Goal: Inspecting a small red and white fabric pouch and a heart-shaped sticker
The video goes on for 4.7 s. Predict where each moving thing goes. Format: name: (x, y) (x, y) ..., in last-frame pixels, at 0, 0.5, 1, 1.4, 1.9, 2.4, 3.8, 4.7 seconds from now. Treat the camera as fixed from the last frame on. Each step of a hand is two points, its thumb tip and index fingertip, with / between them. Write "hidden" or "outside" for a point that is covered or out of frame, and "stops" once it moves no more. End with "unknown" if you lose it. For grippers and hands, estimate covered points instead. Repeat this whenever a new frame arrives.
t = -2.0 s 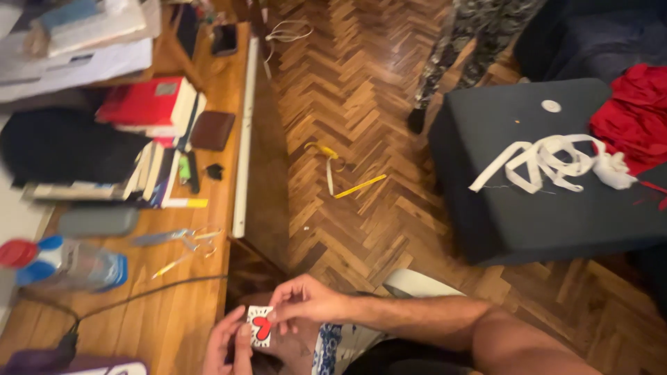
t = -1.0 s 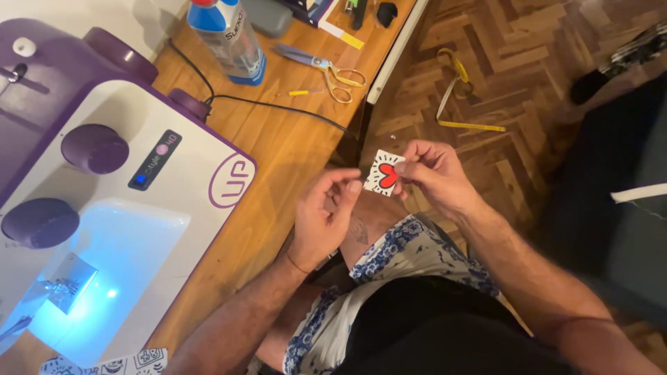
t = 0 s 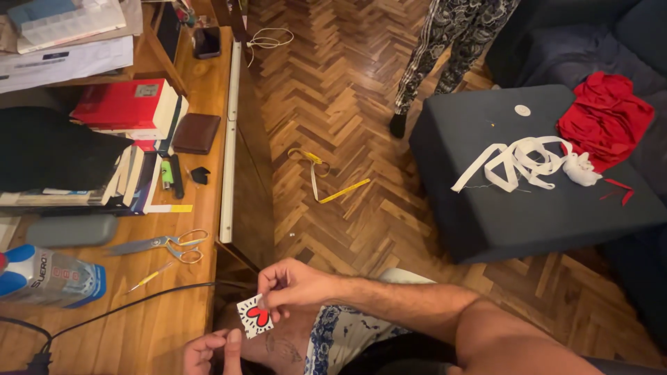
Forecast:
left hand: (235, 332)/(223, 343) (241, 332)/(229, 339) (248, 336)/(261, 334) (251, 333)/(262, 342) (238, 332)/(253, 337) (233, 334)/(246, 339) (229, 336)/(239, 333) (229, 341)/(237, 332)
right hand: (259, 307)/(265, 307) (260, 309)/(265, 309) (260, 315)/(266, 315) (255, 312)/(256, 317) (258, 315)/(257, 318) (260, 310)/(259, 311) (261, 305)/(264, 305) (262, 310)/(265, 309)

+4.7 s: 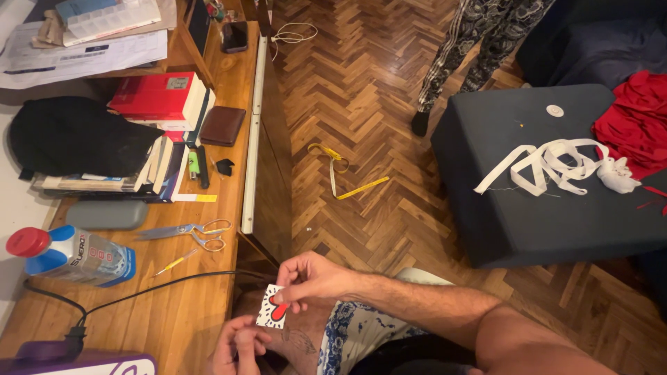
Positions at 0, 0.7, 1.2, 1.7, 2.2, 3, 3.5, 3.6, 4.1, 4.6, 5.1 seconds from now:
white square sticker with red heart: (274, 307) (274, 315) (275, 314) (275, 313) (274, 312) (275, 313) (274, 312) (273, 304) (268, 347) (263, 326) (268, 311)
left hand: (247, 328)/(254, 320) (261, 322)/(264, 320) (262, 321)/(264, 320) (261, 321)/(263, 320) (257, 320)/(259, 319) (251, 318)/(254, 317) (247, 320)/(248, 313) (248, 322)/(239, 300) outside/(184, 319) (252, 341)/(226, 310) (230, 334)/(223, 315)
right hand: (280, 301)/(282, 299) (277, 310)/(279, 306) (277, 310)/(279, 306) (276, 310)/(280, 305) (278, 308)/(281, 304) (277, 307)/(282, 303) (279, 306)/(282, 302) (280, 297)/(283, 294) (280, 364)/(275, 343) (273, 322)/(279, 315) (274, 314)/(279, 304)

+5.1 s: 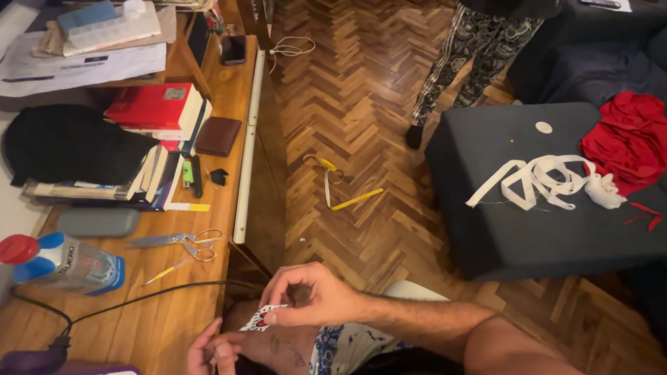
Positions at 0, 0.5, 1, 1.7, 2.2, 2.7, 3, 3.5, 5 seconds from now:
white square sticker with red heart: (263, 318) (264, 317) (264, 316) (263, 317) (262, 318) (263, 318) (263, 319) (264, 319) (304, 218)
left hand: (223, 342)/(215, 323) (222, 344)/(216, 325) (223, 345)/(217, 327) (227, 345)/(222, 326) (226, 345)/(221, 326) (227, 344)/(222, 325) (227, 345)/(224, 326) stops
right hand: (268, 321)/(273, 311) (268, 317)/(275, 310) (270, 316)/(277, 309) (268, 319)/(275, 312) (269, 318)/(274, 311) (268, 319)/(276, 311) (268, 319)/(276, 312) (270, 320)/(277, 312) (317, 212)/(318, 207)

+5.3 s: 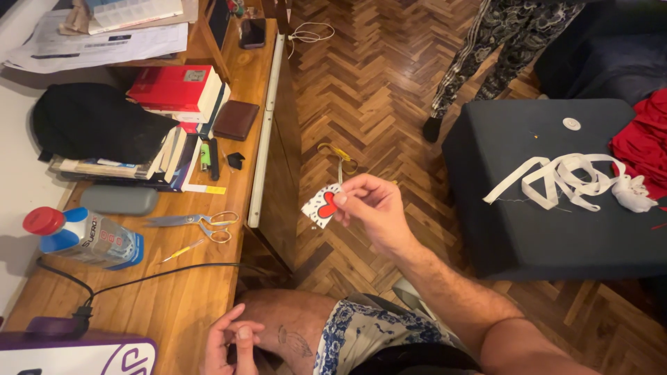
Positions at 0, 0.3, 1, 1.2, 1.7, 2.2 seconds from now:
white square sticker with red heart: (324, 205) (343, 178) (520, 72) (531, 56) (576, 19) hidden
left hand: (244, 325)/(242, 308) (265, 329)/(256, 307) (288, 314)/(280, 300) (300, 308)/(289, 296) (299, 332)/(287, 324) outside/(272, 373)
right hand: (338, 197)/(338, 194) (357, 176)/(353, 172) (517, 89)/(523, 75) (529, 78)/(541, 62) (572, 32)/(572, 27) (541, 210)/(539, 213)

